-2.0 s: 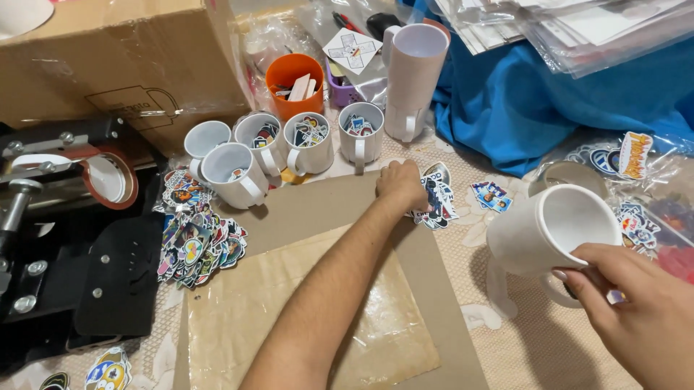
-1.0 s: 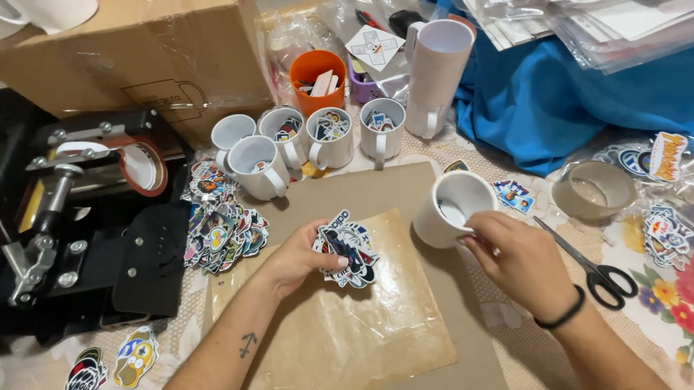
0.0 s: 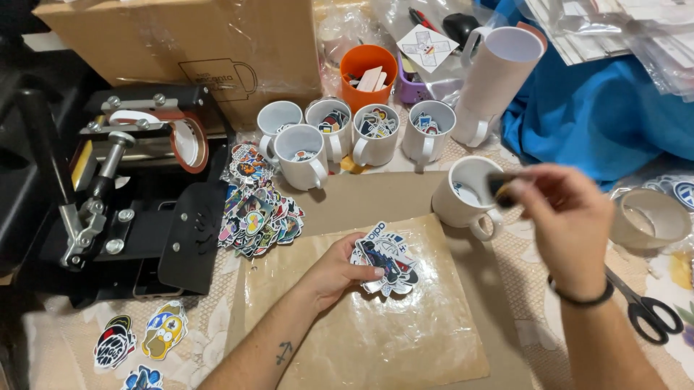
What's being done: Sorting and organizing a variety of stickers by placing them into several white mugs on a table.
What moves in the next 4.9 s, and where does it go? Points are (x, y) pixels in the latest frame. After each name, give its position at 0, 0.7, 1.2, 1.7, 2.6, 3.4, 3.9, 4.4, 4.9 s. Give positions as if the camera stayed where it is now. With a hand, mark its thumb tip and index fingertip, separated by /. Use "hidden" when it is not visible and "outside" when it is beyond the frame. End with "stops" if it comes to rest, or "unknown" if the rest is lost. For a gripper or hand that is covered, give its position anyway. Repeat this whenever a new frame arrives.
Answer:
wide white mug: (467, 193) (467, 193) (467, 193) (467, 193) (467, 193) (467, 193) (469, 191) (513, 167) (519, 158)
stack of dark logo stickers: (385, 261) (399, 253) (406, 256) (406, 261) (339, 306) (344, 274) (397, 185) (459, 164) (469, 145)
small black and gold sticker: (502, 188) (401, 259) (410, 259) (410, 266) hidden hidden hidden hidden hidden
white mug: outside outside outside outside (345, 301) (347, 277) (396, 193) (455, 171) (468, 154)
left hand: (385, 275)/(383, 242) (384, 257)/(389, 235) outside outside (311, 346)/(316, 374) (326, 310)/(333, 336) (386, 212)/(392, 233) (440, 184)/(443, 206) (457, 172)/(448, 175)
right hand: (504, 193)/(508, 182) (395, 266)/(397, 246) (404, 264)/(409, 252) (403, 269)/(406, 255) (350, 319)/(339, 287) (466, 245)/(494, 213) (497, 208)/(486, 227) (532, 180)/(521, 204) (532, 182)/(522, 182)

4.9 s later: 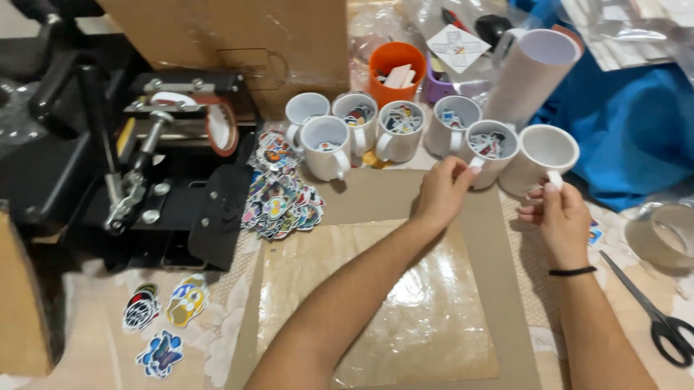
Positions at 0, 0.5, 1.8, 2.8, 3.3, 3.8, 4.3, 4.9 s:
dark teal picture sticker: hidden hidden hidden hidden hidden (291, 191) (329, 232) (575, 195)
left hand: (475, 169)/(466, 172) (260, 331)/(265, 308) (275, 384)/(283, 340) (330, 363)/(326, 302) (306, 271)/(295, 242) (317, 260)/(289, 221) (314, 263)/(287, 220) (302, 270)/(279, 225)
right hand: (551, 185)/(540, 184) (470, 224)/(478, 203) (340, 297)/(344, 240) (394, 328)/(388, 266) (319, 224)/(314, 214) (292, 193)/(294, 184) (337, 231)/(333, 228) (576, 205)/(565, 219)

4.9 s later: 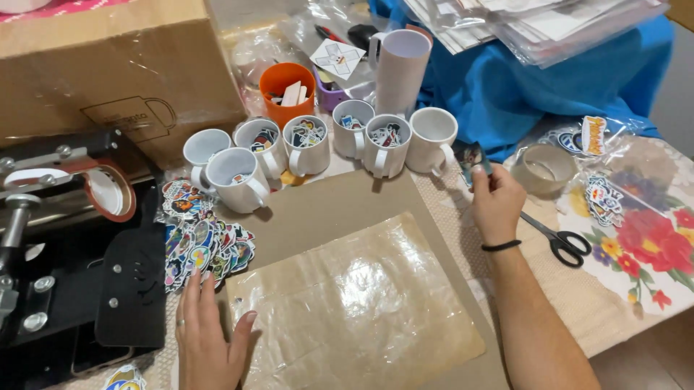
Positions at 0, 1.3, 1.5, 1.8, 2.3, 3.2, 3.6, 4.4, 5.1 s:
dark teal picture sticker: (473, 160) hidden hidden hidden hidden (478, 185) stops
bunch of colorful cartoon stickers: (208, 246) (208, 246) (208, 246) (206, 250) (212, 247) (327, 230) (331, 223) stops
small blue and green sticker: hidden hidden hidden hidden hidden (268, 297) (273, 292) (257, 271) (257, 271)
left hand: (249, 313)/(210, 275) (246, 302)/(197, 284) (247, 301)/(199, 283) (247, 302)/(199, 282) (245, 306)/(201, 285) (215, 311)/(207, 285) (268, 324)/(266, 308) (296, 341)/(282, 298) (288, 337)/(270, 293)
right hand: (476, 169)/(472, 183) (190, 260)/(185, 232) (195, 253)/(186, 214) (175, 251)/(190, 210) (182, 248)/(196, 211) (330, 232)/(337, 212) (344, 215)/(353, 190) (308, 297)/(305, 283) (310, 286)/(291, 276)

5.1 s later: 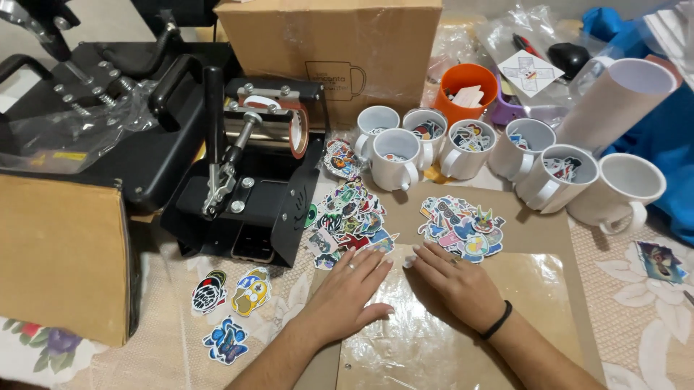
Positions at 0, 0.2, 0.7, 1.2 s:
right hand: (426, 277)/(413, 260) (442, 275)/(432, 256) outside outside

